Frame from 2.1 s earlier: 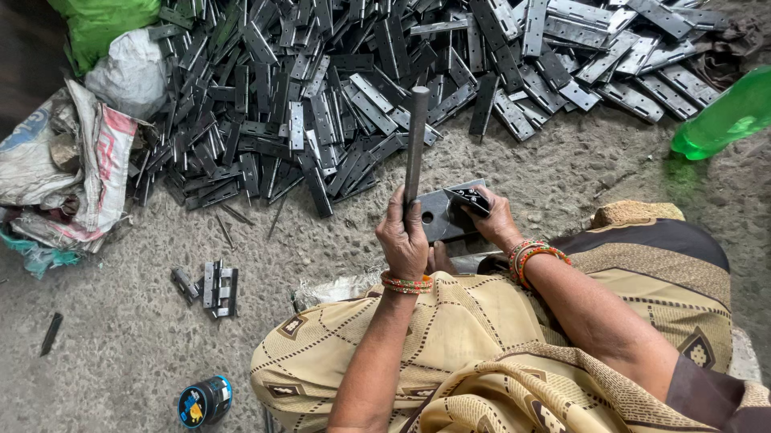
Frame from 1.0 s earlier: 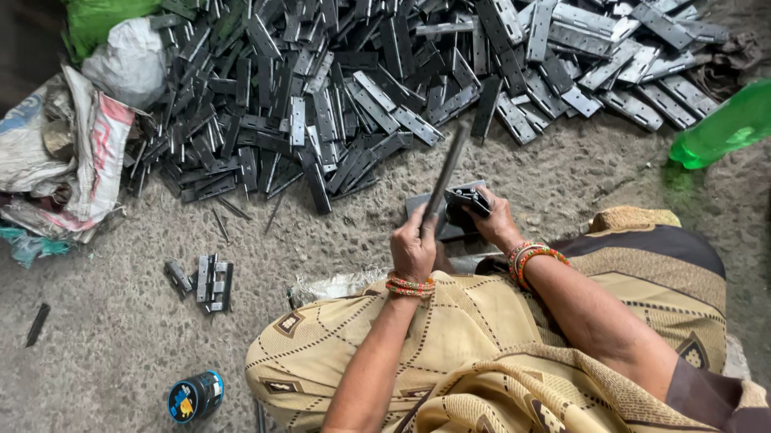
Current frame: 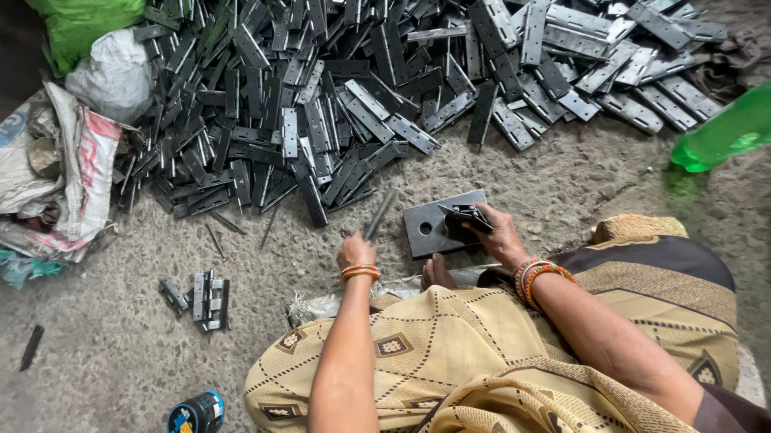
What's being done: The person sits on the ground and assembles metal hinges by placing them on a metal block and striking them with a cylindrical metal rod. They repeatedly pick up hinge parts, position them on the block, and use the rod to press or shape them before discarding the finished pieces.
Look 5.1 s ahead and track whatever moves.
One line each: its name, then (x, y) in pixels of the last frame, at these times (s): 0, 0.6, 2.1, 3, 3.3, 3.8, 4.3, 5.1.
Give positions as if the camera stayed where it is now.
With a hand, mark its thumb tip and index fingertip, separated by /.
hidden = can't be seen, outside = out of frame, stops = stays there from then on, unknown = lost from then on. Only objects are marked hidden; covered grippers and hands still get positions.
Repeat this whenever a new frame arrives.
cylindrical metal rod: (377, 219) (369, 233) stops
dark steel hinge: (482, 113) (482, 113) (482, 113) (467, 161) (426, 143) (442, 204) (461, 201) (468, 212)
left hand: (369, 245)/(364, 240) (470, 226)/(470, 213) (458, 207)/(458, 209) (469, 173)/(460, 171) (430, 159)/(426, 156) (445, 219)/(436, 214) (459, 198)/(462, 201) (466, 198)/(456, 178)
right hand: (465, 226)/(466, 208) (483, 222)/(486, 218) (549, 144)/(544, 139) (522, 143)/(523, 135) (510, 152)/(510, 145) (474, 186)/(474, 184) (472, 192)/(466, 188) (488, 190)/(489, 176)

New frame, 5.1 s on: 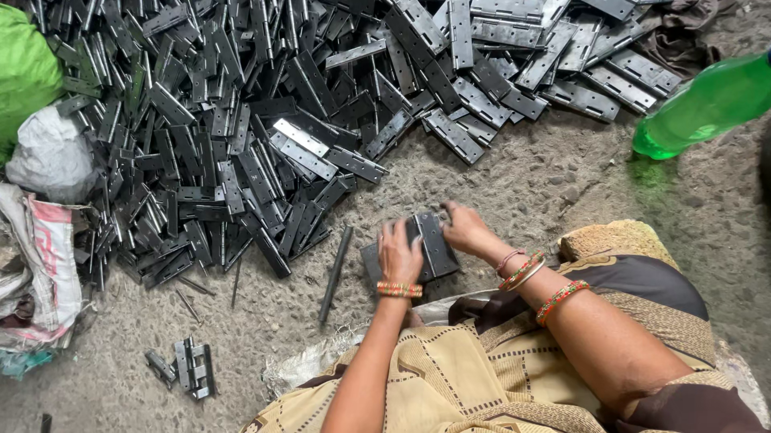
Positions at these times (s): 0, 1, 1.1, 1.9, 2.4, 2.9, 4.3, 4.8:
steel hinge: (454, 137) (460, 145) (453, 148) (340, 195) (354, 260) (317, 264) (417, 287) (422, 281)
left hand: (417, 238)/(404, 218) (455, 146)/(460, 129) (449, 149)/(452, 141) (346, 201)/(349, 204) (364, 280)/(355, 274) (341, 263)/(331, 261) (416, 304)/(412, 298) (419, 294)/(418, 290)
right hand: (441, 224)/(442, 204) (508, 154)/(511, 136) (507, 156)/(510, 138) (448, 195)/(446, 182) (441, 227)/(437, 216) (432, 250)/(426, 239) (423, 272)/(421, 258) (428, 265)/(425, 256)

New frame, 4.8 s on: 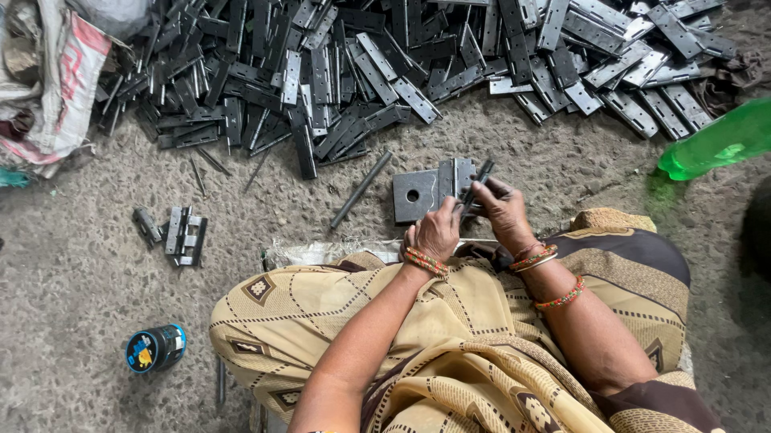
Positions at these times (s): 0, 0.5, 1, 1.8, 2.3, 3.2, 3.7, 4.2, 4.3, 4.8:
cylindrical metal rod: (360, 190) (360, 190) (357, 195) (386, 176) (548, 121) (447, 194) (439, 198) (361, 189) (350, 192) (374, 198)
dark steel hinge: (454, 183) (451, 185) (411, 192) (411, 192) (411, 192) (411, 192) (411, 192) (411, 192) (411, 192) (416, 194)
steel hinge: (476, 190) (536, 182) (504, 193) (489, 189) (492, 191) (472, 188) (473, 191) (476, 196) (477, 190) (417, 201)
left hand: (461, 207)/(458, 207) (468, 223)/(467, 191) (375, 197)/(367, 184) (385, 183)/(374, 191) (494, 151)/(500, 133) (427, 212)/(423, 201) (423, 218)/(421, 204) (365, 203)/(361, 203) (354, 208)/(350, 207) (400, 197)/(393, 201)
right hand: (478, 185)/(473, 180) (542, 161)/(535, 166) (491, 187)/(505, 182) (489, 194)/(501, 187) (489, 198)/(496, 189) (471, 204)/(491, 195) (473, 208)/(497, 201) (473, 202)/(474, 202) (475, 194)/(475, 195) (420, 204)/(423, 201)

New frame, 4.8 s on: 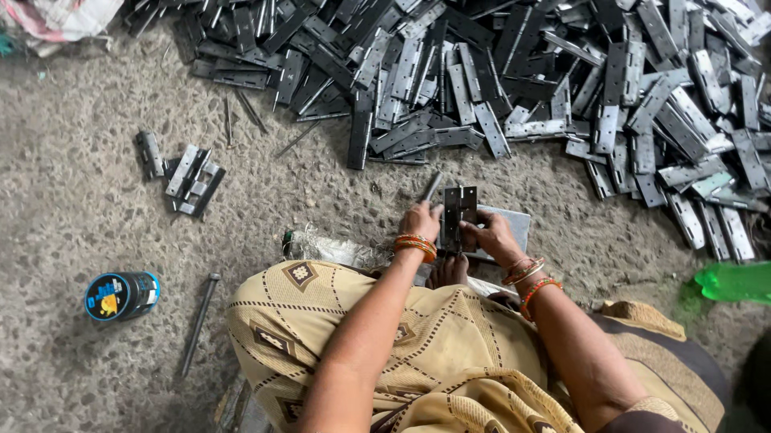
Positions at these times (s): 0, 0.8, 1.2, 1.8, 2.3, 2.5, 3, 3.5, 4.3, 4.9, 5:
cylindrical metal rod: (423, 202) (431, 211) (431, 211) (431, 211) (436, 201) (421, 210) (420, 200) (512, 110) (551, 171) (523, 211) (527, 199)
dark steel hinge: (451, 210) (461, 218) (506, 235) (526, 216) (505, 224) (501, 220) (504, 216) (500, 214) stops
steel hinge: (459, 219) (464, 212) (511, 230) (533, 211) (513, 222) (509, 216) stops
left hand: (439, 209)/(428, 209) (469, 223)/(448, 199) (503, 241)/(498, 210) (504, 225)/(505, 203) (438, 215)/(443, 197) (399, 225)/(397, 215) (404, 219)/(395, 215) (465, 157)/(466, 161) (500, 191)/(499, 187) (479, 230)/(479, 223) (476, 219)/(475, 216)
right hand: (462, 224)/(464, 221) (529, 232)/(542, 231) (518, 233)/(517, 233) (523, 223)/(534, 212) (496, 224)/(500, 214) (493, 222)/(498, 211) (497, 218)/(504, 210) (498, 214)/(503, 210) (497, 218)/(499, 208) (494, 221)/(496, 212) (494, 223)/(496, 215)

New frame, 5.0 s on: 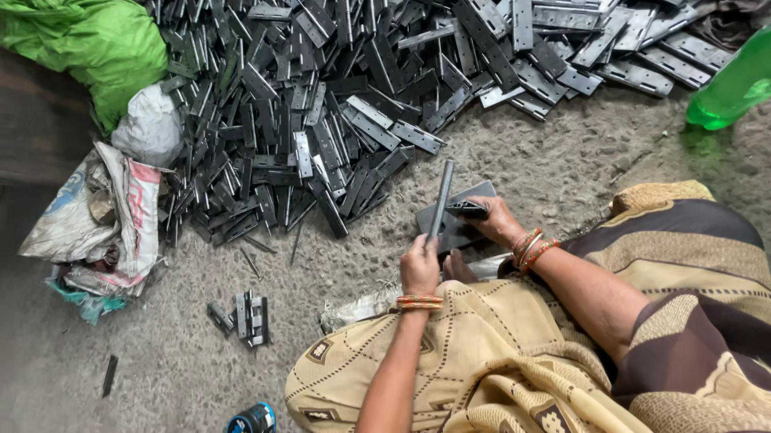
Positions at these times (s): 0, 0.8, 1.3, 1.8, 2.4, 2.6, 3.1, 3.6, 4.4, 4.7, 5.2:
cylindrical metal rod: (440, 207) (450, 209) (281, 284) (348, 181) (449, 218) (399, 217) (407, 229) (412, 230) (400, 231) (395, 231) (393, 246)
dark steel hinge: (467, 212) (473, 209) (471, 218) (467, 217) (471, 217) (470, 220) (506, 199) outside hidden hidden hidden
steel hinge: (469, 208) (475, 206) (472, 214) (469, 213) (472, 213) (471, 217) (511, 194) outside hidden hidden hidden
steel hinge: (417, 136) (417, 136) (417, 136) (417, 136) (417, 136) (417, 136) (417, 136) (417, 136) (417, 136) (417, 136) (397, 142)
left hand: (432, 239)/(432, 235) (439, 243)/(438, 240) (335, 269)/(363, 253) (372, 232)/(383, 232) (440, 246)/(435, 251) (400, 245)/(403, 255) (398, 262)/(393, 259) (409, 259)/(400, 256) (409, 261)/(401, 260) (415, 244)/(409, 243) (421, 150)/(403, 161)
right hand: (463, 224)/(460, 216) (463, 223)/(460, 217) (465, 226)/(464, 222) (462, 226)/(462, 220) (462, 226)/(458, 219) (464, 229)/(462, 216) (500, 198)/(504, 193) outside (522, 161)/(514, 152) (505, 168)/(500, 163) (482, 159)/(476, 155)

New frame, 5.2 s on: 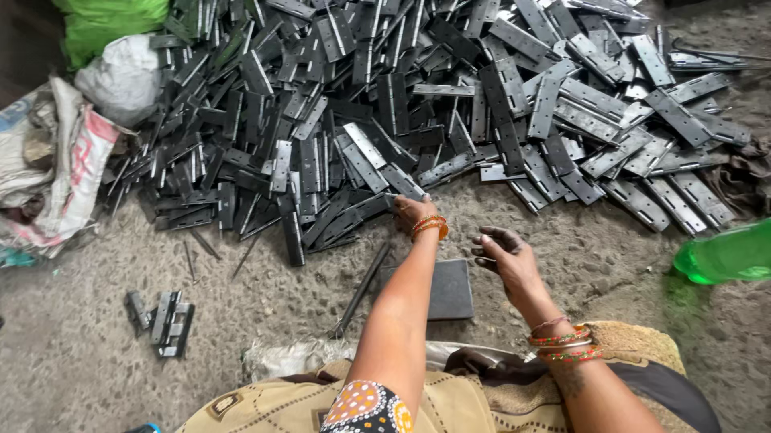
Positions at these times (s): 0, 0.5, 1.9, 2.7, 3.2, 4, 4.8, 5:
steel hinge: (405, 184) (420, 218) (483, 250) (461, 234) (456, 267) (451, 270) (479, 255) (501, 270)
left hand: (428, 197)/(405, 202) (420, 233)/(421, 236) (475, 270)/(469, 261) (448, 256)/(447, 242) (450, 289)/(440, 282) (447, 292)/(435, 287) (475, 280)/(463, 265) (433, 287)/(421, 268)
right hand: (487, 240)/(482, 231) (486, 237)/(481, 229) (480, 240)/(472, 239) (495, 232)/(483, 237) (507, 231)/(496, 231) (477, 250)/(477, 248) (480, 245)/(469, 248) (496, 253)/(503, 252)

